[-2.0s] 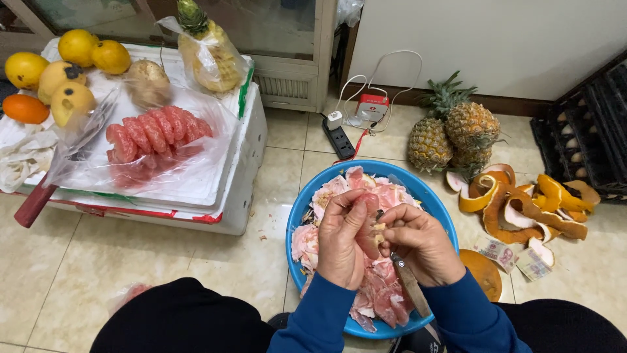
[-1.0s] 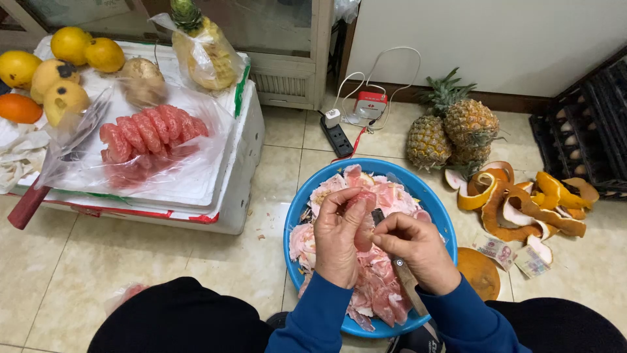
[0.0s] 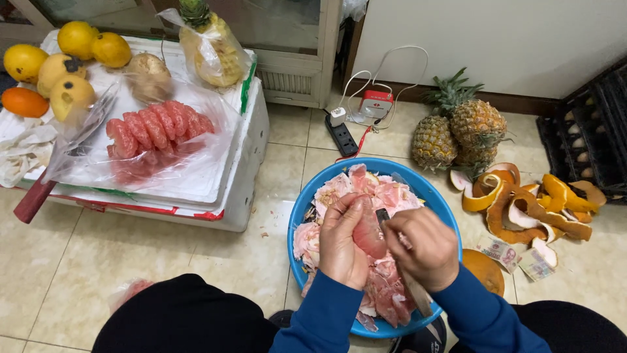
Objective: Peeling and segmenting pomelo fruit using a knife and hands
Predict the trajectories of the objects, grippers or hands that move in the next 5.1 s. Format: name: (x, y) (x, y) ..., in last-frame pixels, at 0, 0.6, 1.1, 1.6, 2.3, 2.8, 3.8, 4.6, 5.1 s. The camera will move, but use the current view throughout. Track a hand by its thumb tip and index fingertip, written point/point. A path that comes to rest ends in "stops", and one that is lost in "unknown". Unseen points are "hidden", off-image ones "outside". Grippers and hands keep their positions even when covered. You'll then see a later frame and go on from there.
knife with wooden handle: (400, 263) (400, 263) (400, 263) (399, 254) (408, 250) (396, 273) (377, 255) (392, 270) (380, 259)
peeled pink pomelo segment: (367, 229) (368, 222) (370, 225) (360, 221) (349, 220) (341, 213) (354, 213) stops
left hand: (356, 207)/(353, 198) (353, 201)/(362, 189) (360, 199)/(368, 190) (336, 191)/(353, 179) (322, 195)/(340, 186) (313, 195)/(330, 185) (332, 200)/(346, 197) (330, 194)/(345, 193) (333, 202)/(346, 197)
right hand: (387, 225)/(390, 225) (381, 229)/(373, 214) (383, 232)/(385, 214) (396, 272)/(400, 232) (405, 266)/(403, 219) (395, 298)/(395, 249) (372, 278)/(369, 232) (395, 296)/(394, 248) (378, 284)/(378, 233)

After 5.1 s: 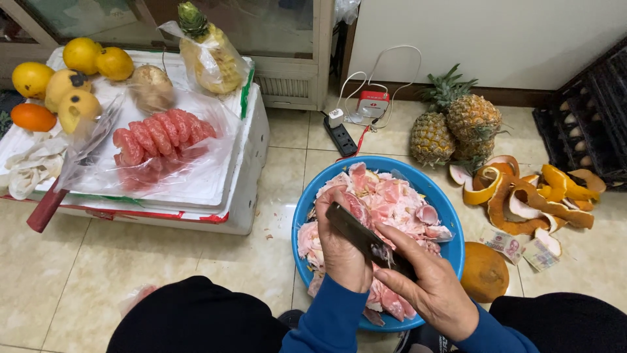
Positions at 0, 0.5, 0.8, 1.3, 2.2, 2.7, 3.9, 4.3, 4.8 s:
knife with wooden handle: (382, 254) (378, 241) (398, 226) (458, 241) (392, 273) (389, 246) (404, 250) (460, 268) (394, 250)
peeled pink pomelo segment: (355, 209) (359, 205) (372, 227) (368, 227) (349, 211) (363, 210) (376, 248) (375, 239) (365, 243)
left hand: (335, 199)/(347, 194) (354, 210)/(345, 196) (354, 201)/(360, 192) (349, 199)/(367, 189) (326, 199)/(338, 181) (352, 210)/(357, 192) (370, 219)/(380, 209) (366, 210)/(377, 207) (355, 210)/(367, 200)
right hand: (381, 278)/(380, 228) (376, 267)/(376, 222) (405, 251)/(393, 209) (453, 232)/(432, 200) (392, 295)/(382, 242) (383, 270)/(378, 218) (406, 279)/(399, 230) (448, 256)/(421, 208) (393, 281)/(382, 230)

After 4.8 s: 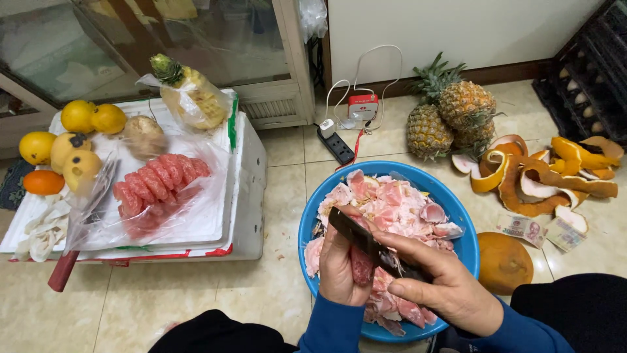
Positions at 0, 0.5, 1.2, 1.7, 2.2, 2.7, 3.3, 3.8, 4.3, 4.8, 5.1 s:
knife with wooden handle: (390, 260) (422, 228) (401, 244) (414, 236) (409, 246) (407, 250) (399, 252) (400, 255) (421, 253) (434, 249) (460, 253)
peeled pink pomelo segment: (360, 257) (356, 247) (260, 235) (96, 206) (103, 210) (113, 212) (118, 214) stops
left hand: (344, 226)/(356, 214) (338, 218)/(352, 211) (263, 215)/(256, 200) (93, 191)/(102, 184) (107, 203)/(113, 201) (117, 202)/(115, 205) (120, 210)/(122, 213) (124, 210)/(116, 203) (102, 202)/(77, 186) (341, 196)/(341, 185) (403, 208)/(401, 199)
right hand: (392, 292)/(375, 241) (413, 230)/(410, 203) (394, 257)/(403, 225) (413, 253)/(414, 223) (403, 262)/(406, 234) (400, 266)/(403, 238) (400, 271)/(402, 244) (396, 274)/(403, 238) (422, 244)/(412, 224) (433, 239)/(426, 229) (466, 238)/(459, 222)

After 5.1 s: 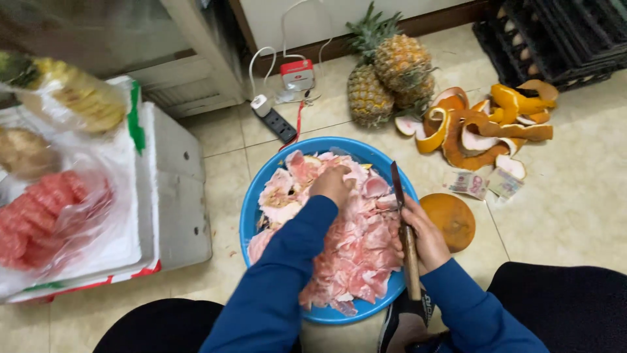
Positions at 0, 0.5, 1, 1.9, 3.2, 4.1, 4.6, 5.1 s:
knife with wooden handle: (405, 226) (404, 232) (375, 247) (348, 268) (339, 256) (359, 258) (321, 249) (347, 210)
pomelo segment with pale membrane: (353, 176) (341, 176) (302, 178) (285, 216) (300, 223) (287, 230) (289, 220) (297, 239)
left hand: (351, 182)/(349, 172) (336, 179)/(326, 168) (299, 191)/(298, 177) (269, 198)/(280, 193) (288, 206)/(295, 199) (284, 205)/(292, 197) (292, 212)/(301, 215) (296, 209)/(305, 198)
right hand: (408, 210)/(403, 192) (406, 216)/(404, 200) (367, 231)/(367, 210) (343, 279)/(339, 238) (336, 273)/(330, 227) (358, 276)/(347, 227) (324, 272)/(312, 225) (354, 223)/(337, 190)

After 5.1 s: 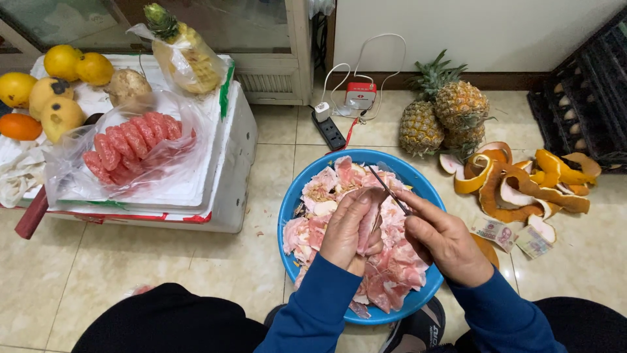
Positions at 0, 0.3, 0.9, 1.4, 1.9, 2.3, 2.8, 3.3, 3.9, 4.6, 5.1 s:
knife with wooden handle: (406, 211) (409, 195) (422, 196) (414, 225) (386, 236) (395, 254) stops
pomelo segment with pale membrane: (369, 220) (368, 222) (378, 226) (378, 207) (339, 198) (347, 197) (349, 196) (350, 199) (347, 203) (346, 211) (363, 219)
left hand: (363, 198)/(371, 192) (369, 197)/(373, 195) (380, 211)/(379, 205) (381, 210)/(377, 196) (314, 180)/(338, 161) (333, 189)/(335, 169) (355, 197)/(342, 171) (348, 194)/(338, 171) (326, 191)/(340, 180) (328, 186)/(335, 170) (353, 192)/(363, 188)
right hand: (411, 224)/(397, 192) (423, 205)/(407, 177) (431, 198)/(417, 172) (412, 206)/(405, 185) (383, 245)/(397, 220) (371, 216)/(372, 207) (364, 216)/(364, 210) (368, 220)/(367, 213) (372, 231)/(371, 228) (358, 231)/(363, 225) (392, 191)/(397, 185)

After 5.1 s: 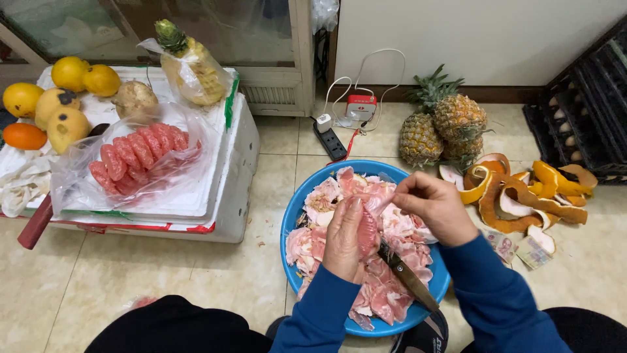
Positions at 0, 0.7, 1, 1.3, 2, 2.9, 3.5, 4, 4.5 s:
pomelo segment with pale membrane: (364, 228) (363, 225) (351, 222) (353, 214) (377, 214) (384, 216) (381, 216) (379, 220) (351, 211)
left hand: (355, 201)/(364, 198) (348, 199)/(361, 195) (336, 197)/(346, 186) (349, 203)/(335, 191) (372, 204)/(369, 189) (376, 212)/(372, 197) (367, 206)/(375, 189) (374, 216)/(381, 199) (338, 204)/(345, 184)
right hand: (392, 201)/(397, 194) (390, 190)/(390, 185) (377, 210)/(383, 205) (377, 237)/(377, 206) (395, 210)/(399, 190) (396, 209)/(400, 193) (403, 207)/(401, 201) (394, 220)/(391, 215) (364, 236)/(362, 230)

